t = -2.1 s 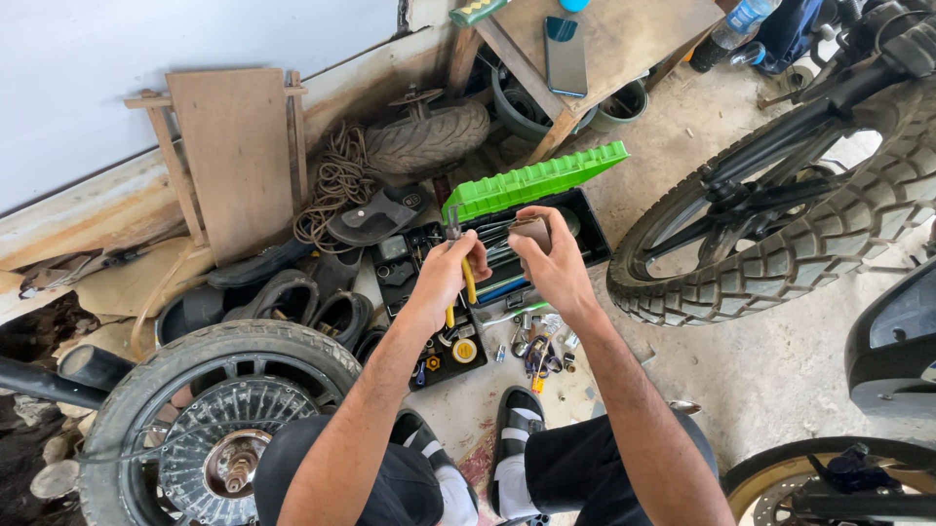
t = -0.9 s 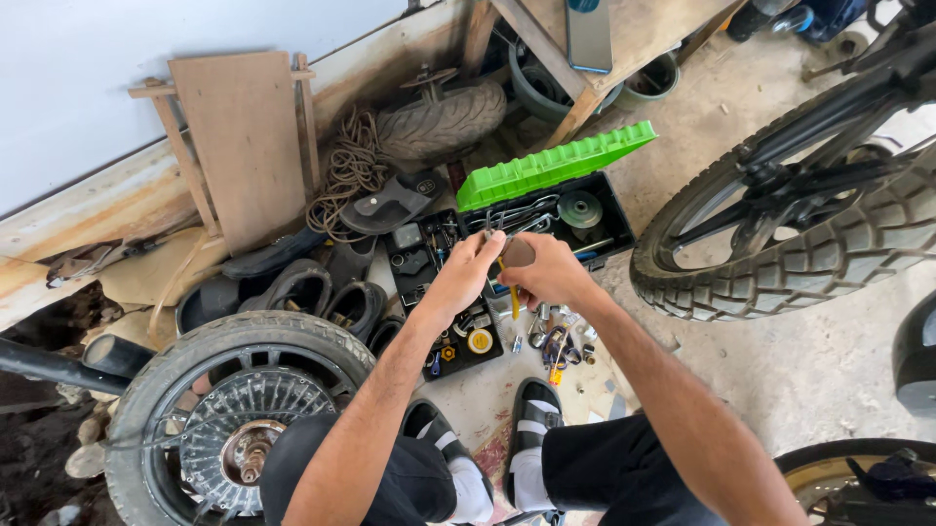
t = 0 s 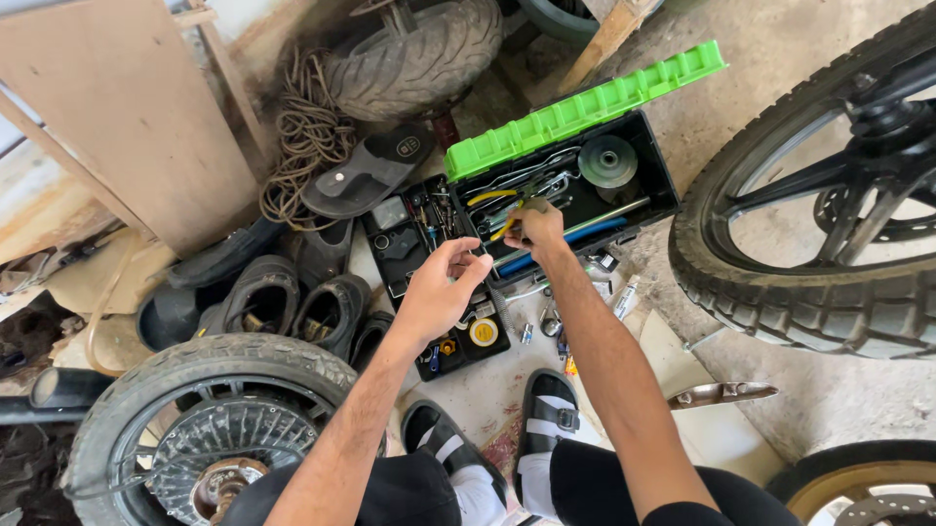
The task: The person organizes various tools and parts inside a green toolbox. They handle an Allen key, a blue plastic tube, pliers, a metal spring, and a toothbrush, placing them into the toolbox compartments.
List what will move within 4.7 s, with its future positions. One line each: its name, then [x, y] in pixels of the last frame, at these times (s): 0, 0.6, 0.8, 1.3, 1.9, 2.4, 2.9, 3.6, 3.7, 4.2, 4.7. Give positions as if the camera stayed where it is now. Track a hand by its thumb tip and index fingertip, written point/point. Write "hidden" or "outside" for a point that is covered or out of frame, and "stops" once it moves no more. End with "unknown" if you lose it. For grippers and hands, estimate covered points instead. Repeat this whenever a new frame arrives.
brown sandpaper piece: [535, 207] [520, 212] [520, 207] [520, 210] [534, 219] [595, 262] [620, 304] [625, 315] [627, 317] [631, 326] [631, 326]
left hand: [488, 263]/[476, 245] [493, 260]/[480, 243] [495, 261]/[482, 244] [502, 263]/[488, 246] [517, 281]/[504, 260] [547, 315]/[531, 295] [561, 351]/[546, 330] [557, 336]/[561, 307] [557, 328]/[562, 305] [555, 328]/[559, 307] [564, 323]/[560, 307]
right hand: [512, 212]/[517, 208] [500, 213]/[505, 213] [500, 209]/[506, 208] [501, 214]/[508, 213] [512, 224]/[520, 222] [580, 280]/[591, 259] [612, 323]/[623, 302] [617, 315]/[633, 295] [619, 305]/[628, 285] [571, 311]/[582, 304] [579, 302]/[584, 301]

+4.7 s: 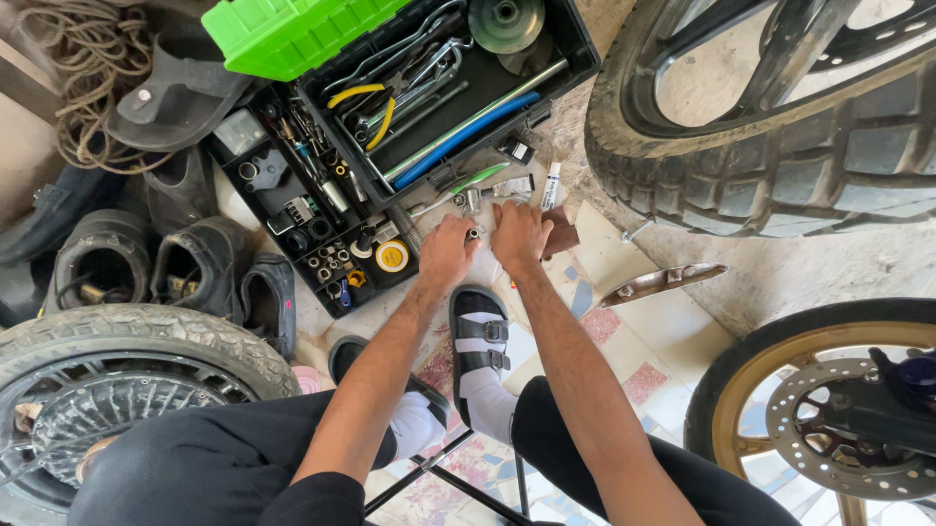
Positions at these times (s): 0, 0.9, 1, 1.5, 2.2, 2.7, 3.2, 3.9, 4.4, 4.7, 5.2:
long chrome socket: [472, 200] [480, 218] [480, 215] [458, 204] [405, 218] [353, 171] [330, 187] hidden hidden hidden [376, 194]
short chrome socket: [472, 234] [454, 232] [452, 233] [417, 226] [318, 208] [218, 190] [209, 201] [215, 212] [239, 207] [228, 198] [243, 209]
left hand: [480, 246]/[473, 229] [472, 241]/[465, 227] [469, 242]/[461, 229] [426, 234]/[422, 230] [328, 231]/[331, 212] [231, 207]/[218, 182] [220, 220]/[209, 197] [223, 231]/[214, 206] [232, 230]/[212, 195] [227, 222]/[206, 189] [224, 217]/[191, 184]
right hand: [498, 220]/[504, 217] [473, 232]/[491, 201] [471, 230]/[490, 198] [446, 223]/[461, 197] [385, 262]/[385, 218] [323, 200]/[317, 175] [303, 199]/[312, 181] [293, 200]/[288, 195] [244, 199]/[238, 192] [233, 200]/[233, 188] [254, 213]/[242, 195]

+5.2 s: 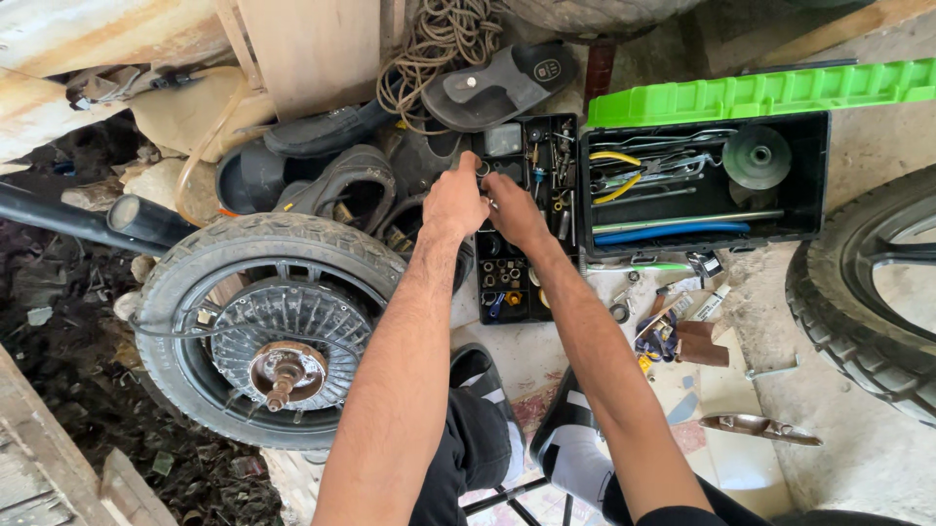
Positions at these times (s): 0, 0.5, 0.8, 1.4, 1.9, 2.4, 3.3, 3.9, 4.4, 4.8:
metal coil spring: hidden hidden hidden hidden hidden hidden [660, 303] [673, 296] [711, 284] [766, 359]
green and white toothbrush: [643, 267] [643, 267] [643, 267] [643, 267] [643, 267] [643, 267] [643, 267] [635, 299] [682, 315] [859, 395]
left hand: [485, 203]/[473, 164] [484, 203]/[478, 168] [489, 204]/[487, 174] [542, 237]/[548, 211] [582, 260]/[587, 239] [596, 301]/[624, 273] [644, 311]/[642, 288] [664, 307]/[664, 287] [700, 307]/[706, 279] [773, 371]/[778, 340]
right hand: [484, 204]/[486, 186] [485, 209]/[480, 199] [494, 218]/[484, 205] [597, 297]/[598, 290] [585, 302]/[593, 295] [607, 323]/[608, 318] [682, 329]/[682, 320] [643, 300]/[645, 289] [704, 346]/[700, 323] [885, 470]/[909, 440]

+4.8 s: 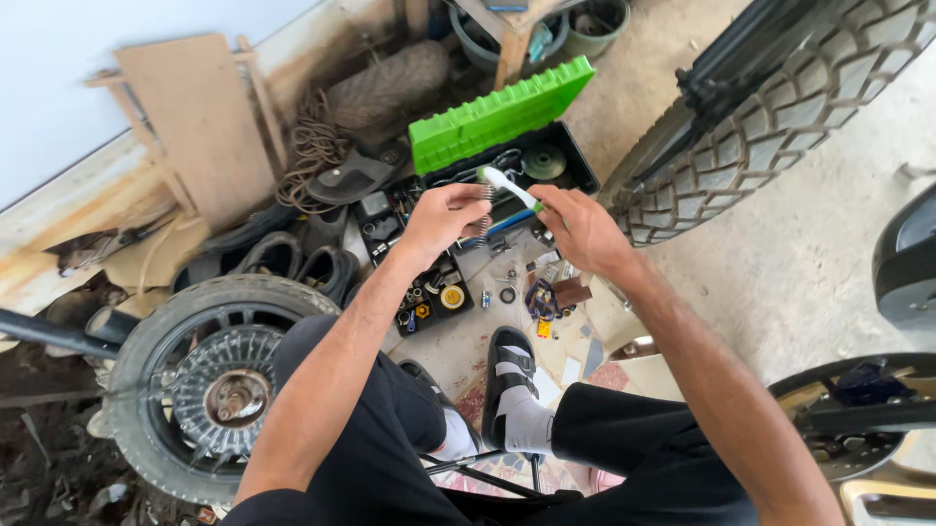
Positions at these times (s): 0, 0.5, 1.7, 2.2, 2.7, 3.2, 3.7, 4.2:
metal coil spring: [484, 205] [445, 207] [304, 87] [322, 109] [313, 108] [336, 119] [347, 123] [342, 124]
green and white toothbrush: [521, 194] [491, 189] [385, 107] [389, 112] [385, 109] [371, 104] [357, 106] [355, 119]
left hand: [484, 205]/[489, 195] [434, 205]/[449, 191] [289, 96]/[292, 70] [310, 92]/[330, 72] [294, 93]/[313, 64] [313, 98]/[340, 72] [319, 94]/[351, 74] [289, 90]/[334, 68]
right hand: [544, 219]/[532, 194] [526, 216]/[508, 188] [427, 116]/[391, 89] [427, 125]/[400, 101] [423, 131]/[400, 105] [405, 139]/[389, 107] [396, 144]/[380, 108] [390, 153]/[378, 122]

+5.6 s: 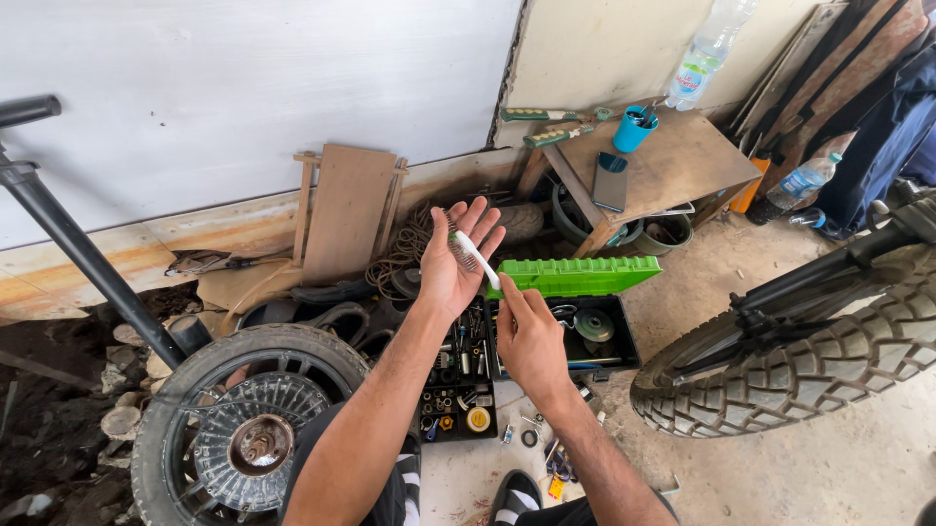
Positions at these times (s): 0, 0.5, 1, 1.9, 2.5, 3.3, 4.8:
metal coil spring: [459, 245] [439, 234] [445, 232] [485, 253] [488, 268] [478, 273] [453, 327]
green and white toothbrush: [483, 264] [489, 263] [492, 266] [519, 256] [528, 255] [532, 281] [526, 347]
left hand: [432, 211]/[464, 209] [412, 207]/[447, 198] [421, 204]/[457, 199] [477, 226]/[495, 238] [483, 233]/[502, 239] [478, 248]/[485, 255] [461, 342]/[449, 319]
right hand: [503, 303]/[503, 275] [510, 301]/[510, 272] [515, 301]/[514, 272] [541, 286]/[540, 261] [552, 284]/[549, 261] [553, 307]/[550, 289] [544, 355]/[540, 347]

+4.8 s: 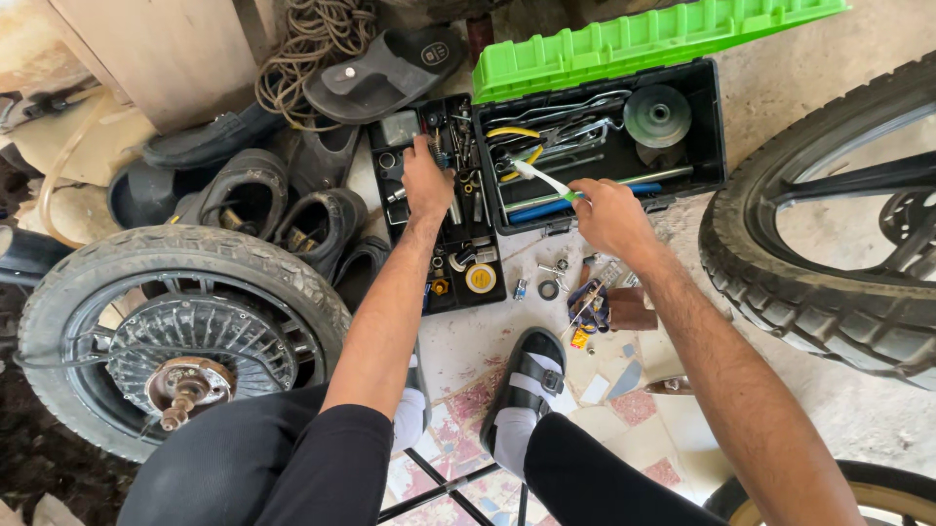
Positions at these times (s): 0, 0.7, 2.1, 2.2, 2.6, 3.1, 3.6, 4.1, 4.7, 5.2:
green and white toothbrush: [550, 181] [582, 204] [579, 245] [579, 245] [581, 241] [605, 269] stops
small silver bolt: [548, 269] [548, 269] hidden hidden hidden hidden [550, 259] [500, 248] [436, 140] [435, 121]
small metal fitting: [563, 264] [563, 264] hidden hidden hidden hidden hidden [544, 256] [485, 188] [451, 157]
left hand: [451, 173]/[427, 139] [471, 170]/[464, 158] [549, 274]/[561, 265] [547, 274]/[554, 267] [547, 273]/[550, 268] [544, 273]/[550, 267] [537, 270]/[550, 266] [494, 245]/[504, 242] [432, 143]/[432, 139] [430, 124]/[428, 124]
right hand: [578, 202]/[573, 186] [608, 227]/[606, 214] [601, 275]/[607, 260] [604, 276]/[609, 260] [594, 270]/[608, 250] [563, 250]/[558, 236] [556, 251]/[554, 242] [549, 261]/[544, 252] [491, 200]/[490, 188] [451, 167]/[455, 162]

